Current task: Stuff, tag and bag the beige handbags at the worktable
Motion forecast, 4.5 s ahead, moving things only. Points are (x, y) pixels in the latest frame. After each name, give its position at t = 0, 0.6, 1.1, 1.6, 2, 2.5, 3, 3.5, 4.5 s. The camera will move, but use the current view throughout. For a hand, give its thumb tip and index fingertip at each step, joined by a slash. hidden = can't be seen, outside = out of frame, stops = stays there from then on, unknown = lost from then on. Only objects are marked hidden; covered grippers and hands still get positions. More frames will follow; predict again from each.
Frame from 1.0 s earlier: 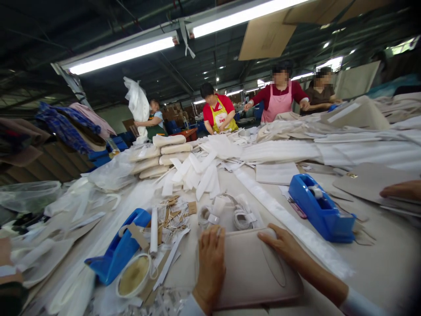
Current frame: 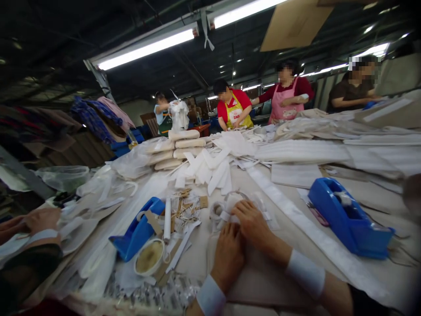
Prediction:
beige handbag with wrapped handles: (253, 268) (246, 255) (252, 273) (253, 268) (253, 267) (252, 268) (253, 267) (254, 277) (251, 270)
left hand: (239, 240)/(245, 234) (222, 220)/(219, 210) (227, 219)/(224, 207) (224, 216)/(216, 202) (224, 211)/(219, 205) (219, 206)/(211, 204) (219, 207)/(218, 209) (233, 229)/(236, 214) (257, 243)/(252, 231)
right hand: (241, 216)/(235, 217) (232, 221)/(224, 215) (234, 222)/(230, 218) (235, 221)/(232, 219) (235, 221)/(230, 214) (238, 221)/(232, 221) (243, 218)/(232, 213) (245, 217)/(235, 202) (256, 230)/(247, 224)

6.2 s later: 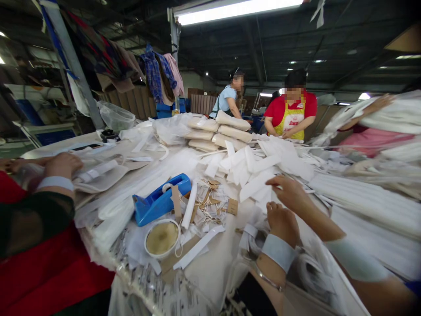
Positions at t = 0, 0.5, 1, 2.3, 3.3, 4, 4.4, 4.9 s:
brown hang tag with string: (232, 206) (248, 190) (267, 171) (287, 208) (301, 225) (317, 245) (306, 254) (301, 242)

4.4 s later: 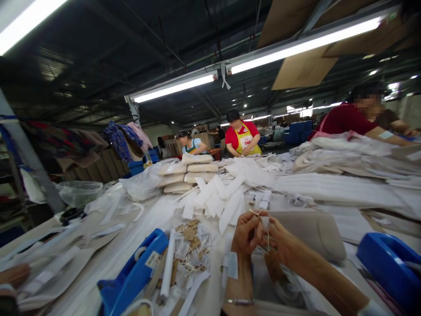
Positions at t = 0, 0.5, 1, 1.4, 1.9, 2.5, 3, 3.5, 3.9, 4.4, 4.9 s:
brown hang tag with string: (273, 265) (268, 254) (263, 247) (262, 244) (261, 242) (275, 233) hidden hidden hidden hidden hidden
beige handbag: (304, 234) (304, 234) (304, 234) (290, 214) stops
left hand: (258, 216)/(267, 214) (254, 214)/(259, 210) (245, 207)/(249, 207) (247, 206)/(250, 205) (253, 205)/(252, 210) (240, 203)/(241, 208) (261, 230)/(263, 238) (260, 246)/(263, 239) (262, 241)/(260, 234) (258, 231)/(256, 228) (245, 227)/(239, 224)
right hand: (270, 224)/(262, 215) (268, 239)/(260, 224) (299, 236)/(281, 231) (288, 223)/(279, 215) (258, 204)/(252, 221) (256, 218)/(260, 222) (278, 212)/(285, 217) (267, 242)/(268, 243) (272, 239)/(271, 241) (275, 235)/(265, 232) (259, 233)/(268, 234)

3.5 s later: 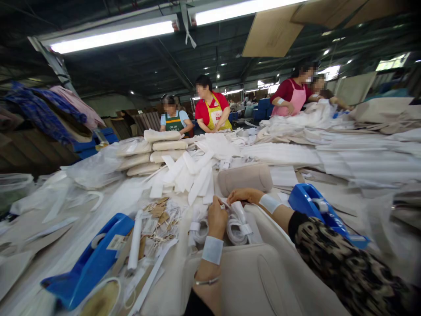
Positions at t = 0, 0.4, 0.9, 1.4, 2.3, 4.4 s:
left hand: (221, 210)/(223, 204) (222, 206)/(221, 200) (218, 199)/(216, 196) (206, 197)/(202, 196) (212, 194)/(217, 197) (221, 196)/(224, 197)
right hand: (227, 205)/(228, 206) (230, 203)/(230, 204) (231, 199)/(223, 198) (219, 200)/(226, 199) (221, 203)/(223, 202) (227, 250)/(215, 244)

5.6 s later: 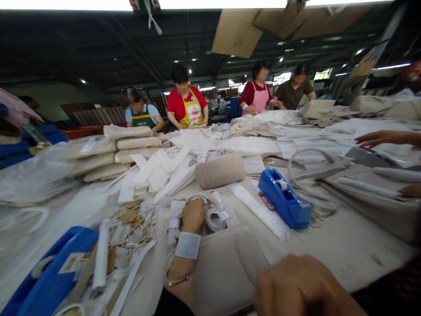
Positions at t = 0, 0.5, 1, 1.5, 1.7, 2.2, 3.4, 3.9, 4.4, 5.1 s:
left hand: (199, 205)/(203, 206) (199, 205)/(203, 206) (198, 205)/(203, 205) (199, 204)/(203, 205) (199, 205)/(204, 206) (199, 205)/(203, 206) (191, 211)/(192, 214) unknown
right hand: outside (257, 209)/(255, 213) (256, 204)/(258, 207) (261, 211)/(260, 214) (270, 212)/(267, 214) (258, 207)/(257, 211) (159, 259)/(140, 272) unknown

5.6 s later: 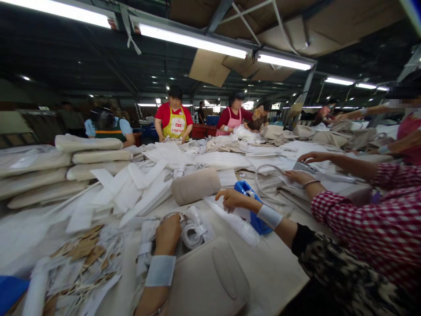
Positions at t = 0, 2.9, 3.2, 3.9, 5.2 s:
beige handbag with wrapped handles: (205, 283) hidden hidden (196, 302) (196, 302)
small white wrapping paper: hidden hidden hidden outside (168, 214)
left hand: (174, 222)/(180, 223) (166, 220)/(167, 219) (160, 223)/(164, 223) (147, 219)/(148, 213) unknown

